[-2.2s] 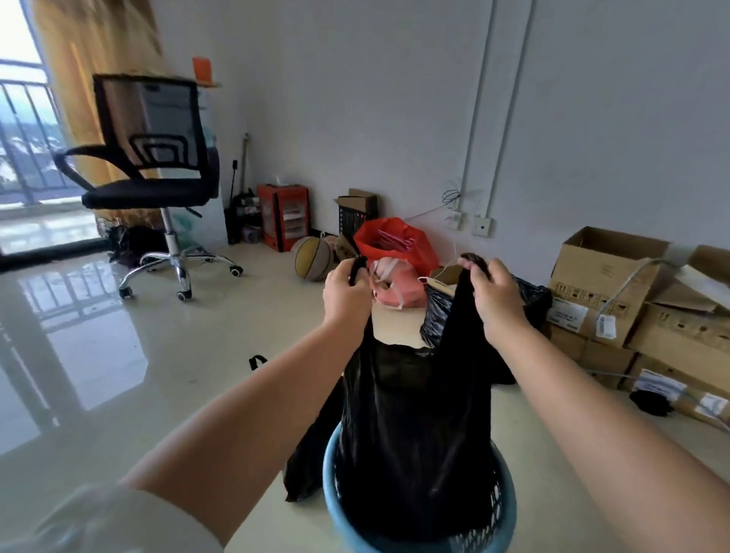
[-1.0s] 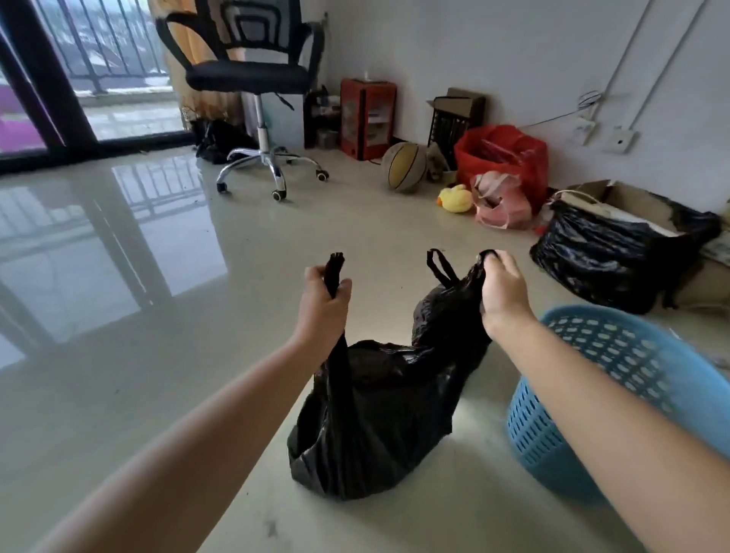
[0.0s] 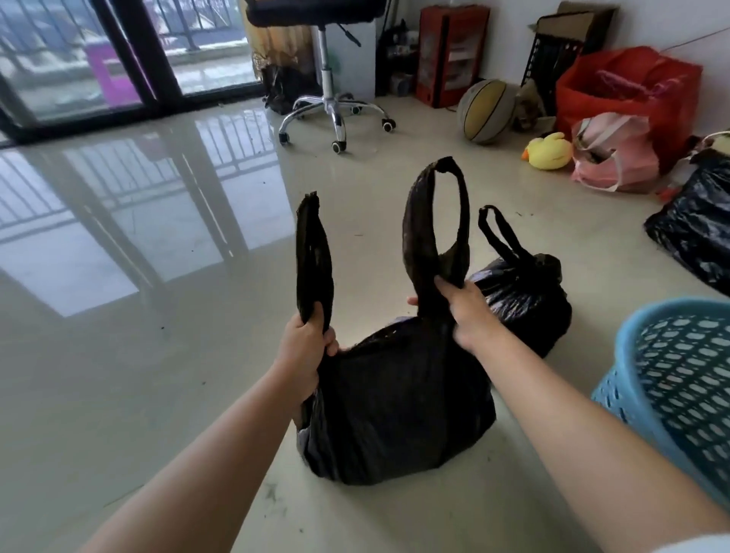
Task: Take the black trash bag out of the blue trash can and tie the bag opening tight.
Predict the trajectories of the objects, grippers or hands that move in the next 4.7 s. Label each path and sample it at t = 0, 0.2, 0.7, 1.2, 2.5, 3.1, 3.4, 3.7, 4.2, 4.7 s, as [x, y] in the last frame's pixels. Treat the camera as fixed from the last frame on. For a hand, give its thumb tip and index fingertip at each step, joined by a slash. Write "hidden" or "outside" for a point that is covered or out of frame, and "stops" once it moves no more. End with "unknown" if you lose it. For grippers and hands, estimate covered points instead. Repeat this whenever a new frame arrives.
black trash bag: [394, 401] [392, 420] [389, 410] [380, 443] [387, 450] [391, 429] [396, 431] [392, 434] [390, 422] [395, 429]
left hand: [320, 299]/[330, 316] [305, 318]/[315, 335] [292, 333]/[296, 336] [342, 373]/[332, 383] [352, 368]/[356, 392] [318, 358]/[325, 361] [348, 361]/[371, 333] [360, 338]/[357, 369] [321, 360]/[329, 359] [351, 363]/[340, 374]
right hand: [427, 277]/[417, 288] [412, 282]/[420, 322] [429, 290]/[421, 299] [366, 340]/[373, 362] [386, 379]/[385, 385] [375, 383]/[370, 376] [393, 356]/[411, 360] [399, 347]/[407, 362] [382, 370]/[374, 363] [400, 340]/[387, 332]

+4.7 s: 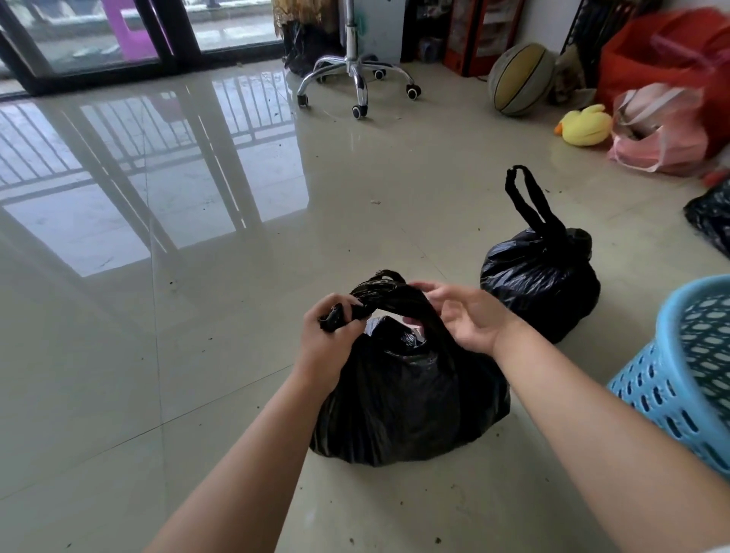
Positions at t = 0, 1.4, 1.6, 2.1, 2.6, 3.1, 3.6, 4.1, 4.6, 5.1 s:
black trash bag: [408, 390] [391, 415] [392, 415] [401, 421] [382, 441] [387, 437] [392, 445] [410, 423] [381, 398] [393, 403]
left hand: [364, 320]/[353, 327] [246, 334]/[247, 357] [283, 353]/[292, 354] [368, 307]/[377, 336] [392, 375]/[350, 365] [368, 363]/[360, 388] [389, 370]/[388, 387] [372, 336]/[371, 353] [353, 325]/[367, 317] [390, 386]/[382, 376]
right hand: [419, 299]/[405, 289] [433, 357]/[473, 379] [423, 367]/[462, 376] [432, 338]/[446, 349] [440, 289]/[430, 286] [445, 298]/[423, 280] [414, 351]/[386, 319] [415, 287]/[440, 295] [413, 351]/[437, 336] [437, 319]/[403, 292]

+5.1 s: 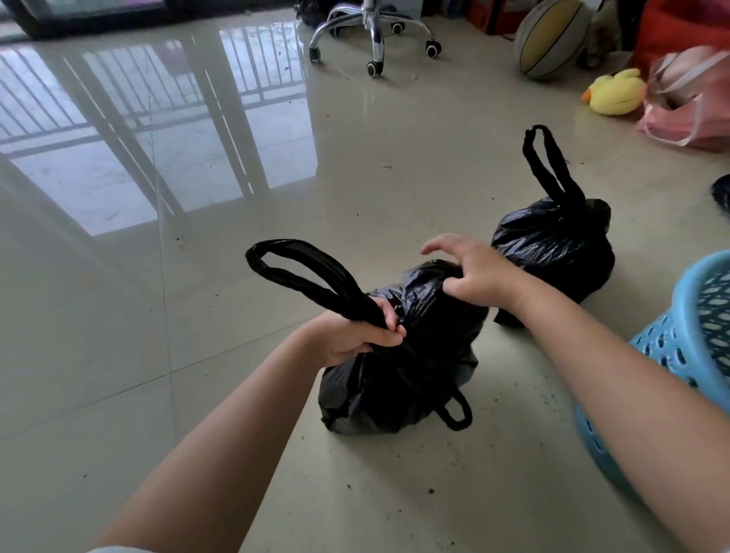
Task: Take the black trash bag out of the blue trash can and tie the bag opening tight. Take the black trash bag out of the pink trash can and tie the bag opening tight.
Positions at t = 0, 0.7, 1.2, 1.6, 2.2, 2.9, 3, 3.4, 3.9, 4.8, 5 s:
black trash bag: [397, 359] [420, 407] [424, 409] [430, 410] [434, 411] [420, 414] [422, 413] [426, 411] [443, 374] hidden hidden
left hand: [394, 344]/[387, 332] [358, 310]/[361, 300] [374, 307]/[388, 293] [384, 327]/[380, 319] [392, 324]/[398, 310] [310, 304]/[321, 330] [315, 304]/[325, 329] [372, 269]/[362, 281] [439, 181]/[440, 175] unknown
right hand: [445, 279]/[413, 252] [413, 329]/[417, 342] [428, 336]/[427, 341] [435, 347]/[430, 349] [412, 317]/[397, 311] [437, 343]/[436, 348] [438, 346]/[437, 353] [468, 329]/[450, 325] [538, 158]/[523, 154] unknown

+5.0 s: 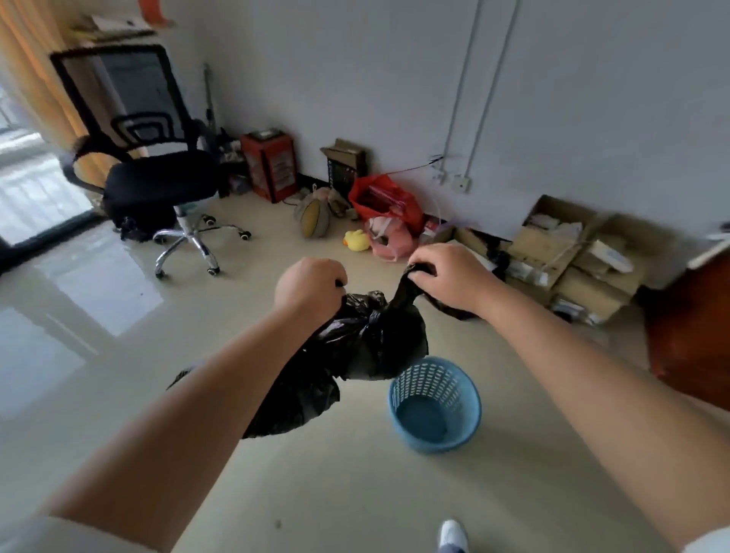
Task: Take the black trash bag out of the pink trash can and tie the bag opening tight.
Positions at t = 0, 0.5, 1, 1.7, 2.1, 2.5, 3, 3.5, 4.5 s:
black trash bag: [291, 393] [643, 549] hidden hidden hidden hidden hidden hidden hidden
black trash bag: [379, 339] outside hidden hidden hidden hidden hidden hidden hidden
left hand: [336, 282]/[344, 277] outside unknown
right hand: [408, 266]/[403, 260] outside unknown

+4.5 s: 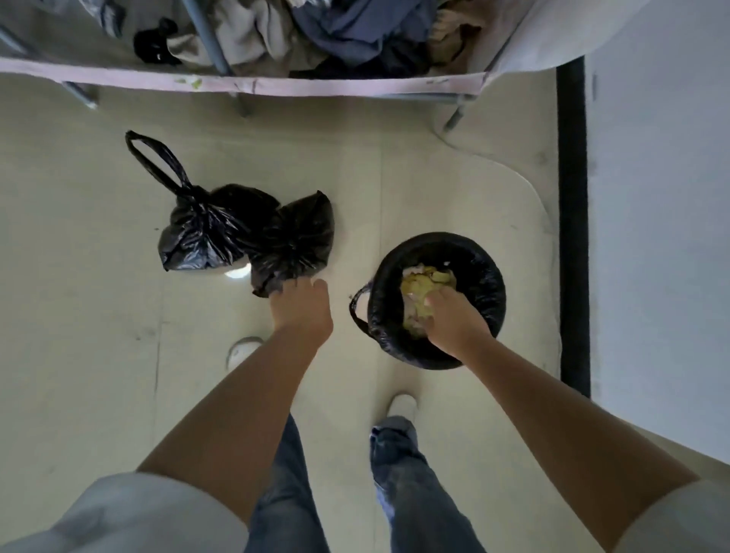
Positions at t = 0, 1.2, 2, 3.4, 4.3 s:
black trash bag with food scraps: [437, 299] [436, 304] [437, 292] [432, 280] [437, 292]
left hand: [310, 305]/[313, 286] [428, 374]/[426, 361] [443, 363]/[433, 347] [387, 337]/[366, 337] [394, 307]/[404, 326]
right hand: [426, 316]/[425, 295] [464, 372]/[463, 361] [458, 333]/[458, 324] [520, 316]/[509, 317] [516, 289]/[527, 301]

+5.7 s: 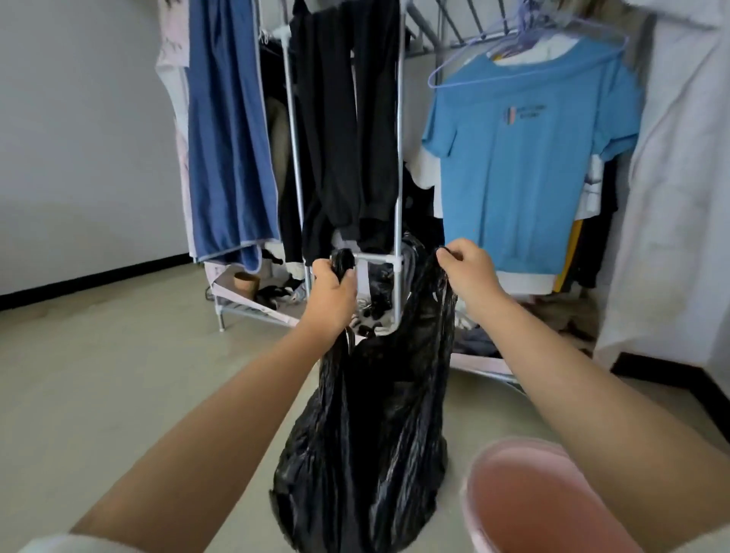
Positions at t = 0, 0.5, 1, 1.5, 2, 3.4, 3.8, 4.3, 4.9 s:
black trash bag with food scraps: [367, 439] outside outside outside outside outside outside outside outside
left hand: [347, 269]/[343, 276] [304, 435]/[301, 436] [327, 518]/[298, 458] [270, 478]/[291, 504] outside outside outside outside outside
right hand: [438, 249]/[435, 259] [384, 410]/[376, 419] [358, 478]/[391, 436] [386, 456]/[379, 452] [323, 483]/[316, 480] [244, 549]/outside outside outside outside

